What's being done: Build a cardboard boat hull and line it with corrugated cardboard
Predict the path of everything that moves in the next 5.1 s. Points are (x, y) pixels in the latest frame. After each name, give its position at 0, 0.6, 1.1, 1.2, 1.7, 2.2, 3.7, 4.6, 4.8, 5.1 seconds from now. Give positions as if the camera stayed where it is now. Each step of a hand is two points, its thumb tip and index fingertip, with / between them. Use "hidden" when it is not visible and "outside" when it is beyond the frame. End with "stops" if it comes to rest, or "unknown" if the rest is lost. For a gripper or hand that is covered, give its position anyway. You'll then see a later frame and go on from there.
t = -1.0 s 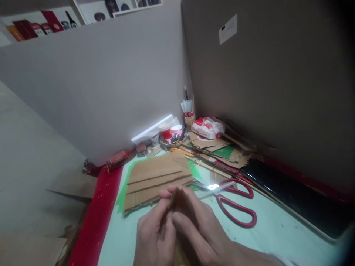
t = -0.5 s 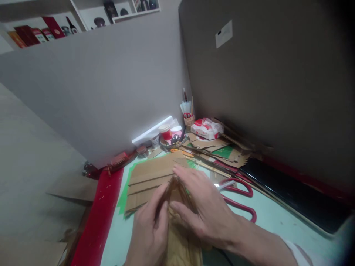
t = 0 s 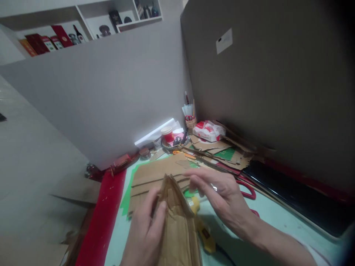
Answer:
cardboard boat hull: (179, 238) (181, 247) (186, 252) (186, 251) (186, 257) (184, 253) outside outside (139, 257) (164, 250)
left hand: (166, 198)/(168, 184) (171, 205)/(172, 201) (170, 209)/(175, 204) (171, 208)/(176, 204) (173, 205)/(175, 202) (172, 205)/(173, 205) (115, 200)/(123, 201) (138, 192)/(141, 192) (145, 188)/(146, 191) (143, 196)/(145, 198)
right hand: (191, 175)/(185, 183) (184, 202)/(182, 206) (184, 202)/(183, 214) (182, 201)/(184, 210) (180, 204)/(183, 211) (179, 203)/(184, 210) (170, 212)/(191, 236) (172, 216)/(189, 234) (172, 215)/(175, 228) (171, 218)/(171, 226)

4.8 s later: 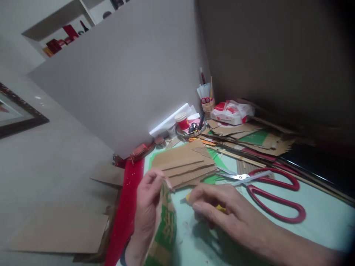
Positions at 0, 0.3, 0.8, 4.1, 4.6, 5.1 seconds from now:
cardboard boat hull: (162, 240) (187, 237) (193, 238) (220, 219) (224, 239) (220, 246)
left hand: (162, 174)/(164, 178) (161, 183)/(163, 185) (167, 192)/(169, 189) unknown
right hand: (193, 203)/(197, 216) (193, 206)/(192, 214) (196, 208)/(197, 217) (231, 192)/(216, 177) (239, 222)/(213, 211) (234, 235)/(212, 227)

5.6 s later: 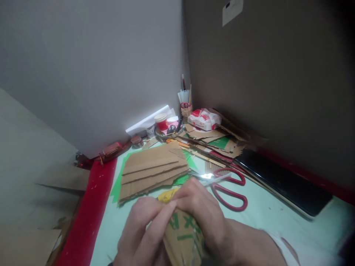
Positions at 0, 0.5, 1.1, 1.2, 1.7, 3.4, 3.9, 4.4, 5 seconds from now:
cardboard boat hull: (183, 242) (173, 240) (179, 244) (180, 244) (165, 237) outside outside outside outside
large red-handled scissors: (221, 184) (221, 184) (221, 184) (221, 184) (221, 184) (218, 188) (210, 201) (194, 224) (174, 242)
left hand: (164, 221)/(174, 200) (164, 203)/(174, 197) (173, 205)/(180, 208) (174, 206)/(180, 212) (162, 181)/(167, 177) (134, 203)/(144, 201) (139, 212)/(147, 218) (137, 226)/(148, 225) (147, 228)/(157, 228)
right hand: (185, 223)/(172, 214) (178, 205)/(171, 204) (175, 198)/(173, 202) (173, 197)/(172, 198) (182, 166)/(181, 164) (222, 188)/(217, 184) unknown

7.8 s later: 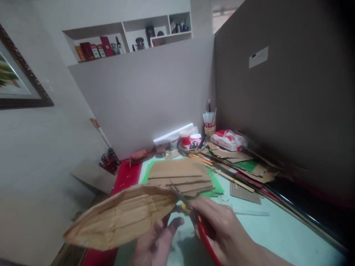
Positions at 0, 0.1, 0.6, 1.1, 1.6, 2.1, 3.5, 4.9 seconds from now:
cardboard boat hull: hidden (119, 215) (114, 221) (112, 230) (110, 229) (112, 227) (135, 206) hidden
large red-handled scissors: (199, 220) (195, 226) (194, 220) (198, 220) (198, 220) (201, 224) (207, 217) (209, 206)
right hand: (198, 220)/(190, 221) (195, 226)/(186, 226) (189, 228)/(185, 219) (193, 238)/(192, 228) (194, 231)/(192, 228) (206, 234)/(197, 235) (204, 222)/(202, 227) (197, 220)/(204, 224)

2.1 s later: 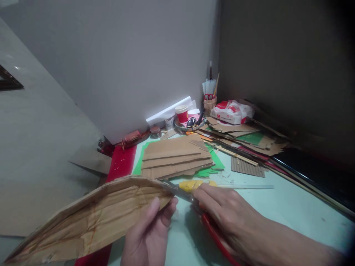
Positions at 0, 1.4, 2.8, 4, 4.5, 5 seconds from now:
cardboard boat hull: (95, 220) (126, 192) hidden hidden hidden (169, 235)
large red-handled scissors: (202, 211) (206, 204) (212, 196) (205, 207) (220, 159) (223, 153)
left hand: (160, 198)/(154, 186) (146, 187)/(134, 174) unknown
right hand: (207, 214)/(197, 216) (204, 203)/(202, 208) (198, 206)/(206, 208) (200, 213)/(202, 205) (220, 157)/(221, 151) (225, 158)/(227, 153)

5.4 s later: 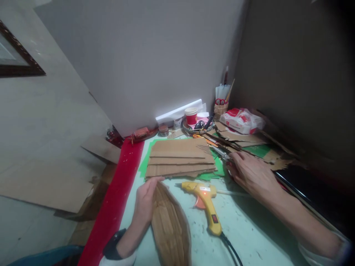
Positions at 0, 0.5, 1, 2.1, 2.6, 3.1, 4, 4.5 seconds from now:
cardboard boat hull: (171, 229) (168, 235) (169, 235) hidden hidden (177, 227) (170, 238) (180, 243)
large red-handled scissors: (228, 161) (226, 160) (235, 165) stops
left hand: (157, 177)/(165, 180) (140, 177)/(146, 184) (155, 189)/(152, 208) unknown
right hand: (230, 165)/(232, 163) (224, 162)/(221, 160) (197, 197)/(202, 213) (175, 226)/(186, 230) (178, 218)/(191, 220) (178, 202)/(191, 215) (183, 196)/(182, 199) (180, 206)/(184, 213)

